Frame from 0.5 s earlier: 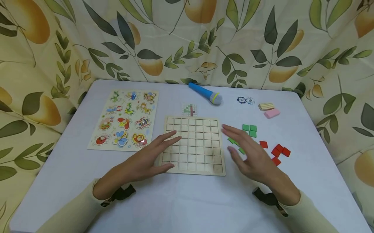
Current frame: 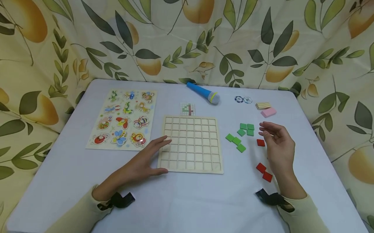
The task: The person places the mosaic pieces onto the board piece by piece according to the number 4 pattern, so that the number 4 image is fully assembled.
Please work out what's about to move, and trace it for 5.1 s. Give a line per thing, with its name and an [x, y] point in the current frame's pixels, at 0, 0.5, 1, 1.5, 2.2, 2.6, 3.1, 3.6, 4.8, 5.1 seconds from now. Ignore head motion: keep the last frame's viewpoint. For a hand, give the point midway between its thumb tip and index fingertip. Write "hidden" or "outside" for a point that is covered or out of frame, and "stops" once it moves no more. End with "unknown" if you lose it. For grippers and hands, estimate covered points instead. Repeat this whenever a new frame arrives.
dark green square tile: [250, 133] [250, 133] [250, 133] [250, 133] [250, 133] [247, 131] [208, 125] [197, 121] stops
right hand: [270, 126] [262, 130] [261, 132] [259, 132] [257, 134] [254, 133] [216, 125] [205, 122] [253, 129] [250, 132]

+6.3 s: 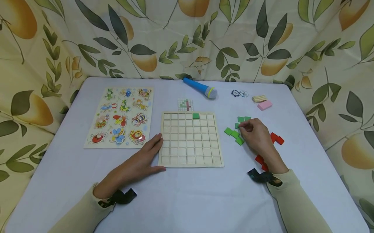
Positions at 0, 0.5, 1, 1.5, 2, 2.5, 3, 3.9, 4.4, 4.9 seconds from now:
dark green square tile: [238, 126] [238, 126] [217, 124] [191, 123] stops
light green square tile: [235, 134] [235, 134] [235, 134] [235, 134] [235, 134] [235, 134] [235, 134] [235, 134] [231, 132] [192, 129]
right hand: [245, 128] [245, 127] [224, 126] [199, 124] [198, 123] [251, 125] [242, 134] [243, 135] [238, 133] [200, 131]

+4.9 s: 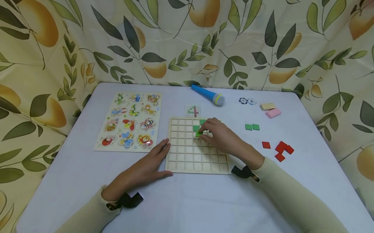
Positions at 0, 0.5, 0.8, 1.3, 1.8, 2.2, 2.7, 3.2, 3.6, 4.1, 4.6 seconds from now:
light green square tile: [199, 134] [188, 135] stops
light green square tile: [235, 138] [235, 138] [235, 138] [235, 138] [235, 138] [235, 138] [234, 138] [225, 135] [198, 135] [181, 140] [181, 140]
right hand: [207, 137] [196, 136] [200, 135] [252, 133] [247, 140] [245, 140] [242, 140] [233, 137] [206, 137] [188, 142] [190, 142]

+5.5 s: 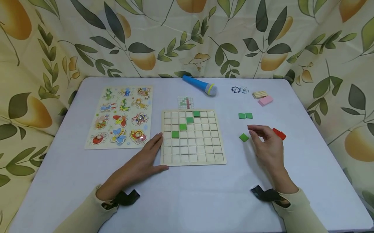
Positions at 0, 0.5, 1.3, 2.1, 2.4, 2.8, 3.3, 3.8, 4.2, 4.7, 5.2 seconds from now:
dark green square tile: [242, 116] [242, 116] [242, 116] [242, 116] [241, 117] [222, 121] [182, 141] [175, 142] stops
right hand: [256, 129] [255, 131] [252, 132] [248, 116] [247, 117] [229, 122] [189, 142] [182, 143] [191, 142] [259, 126] [254, 136]

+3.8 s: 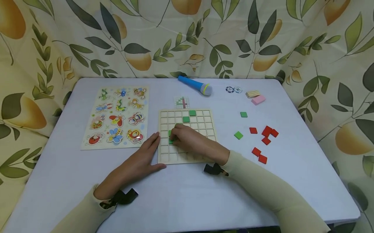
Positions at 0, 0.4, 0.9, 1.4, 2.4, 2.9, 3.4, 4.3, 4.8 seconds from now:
light green square tile: [238, 135] [238, 135] [238, 135] [238, 135] [233, 133] [192, 138] [180, 140] stops
right hand: [179, 142] [188, 140] [253, 123] [248, 134] [238, 135] [201, 141] [188, 140] unknown

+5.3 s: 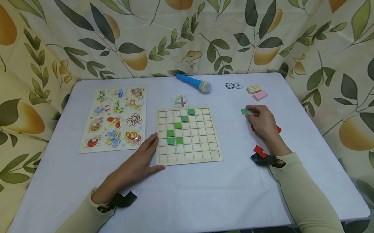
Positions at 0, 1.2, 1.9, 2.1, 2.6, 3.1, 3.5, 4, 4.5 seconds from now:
dark green square tile: [245, 111] [204, 130] [186, 140] stops
red square tile: [278, 129] [278, 129] [278, 129] [278, 129] [278, 129] [278, 129] [278, 129] [279, 126] [265, 117]
right hand: [253, 111] [213, 131] [196, 143] [196, 144] [234, 119] [303, 117] [286, 128] [288, 127] [273, 120]

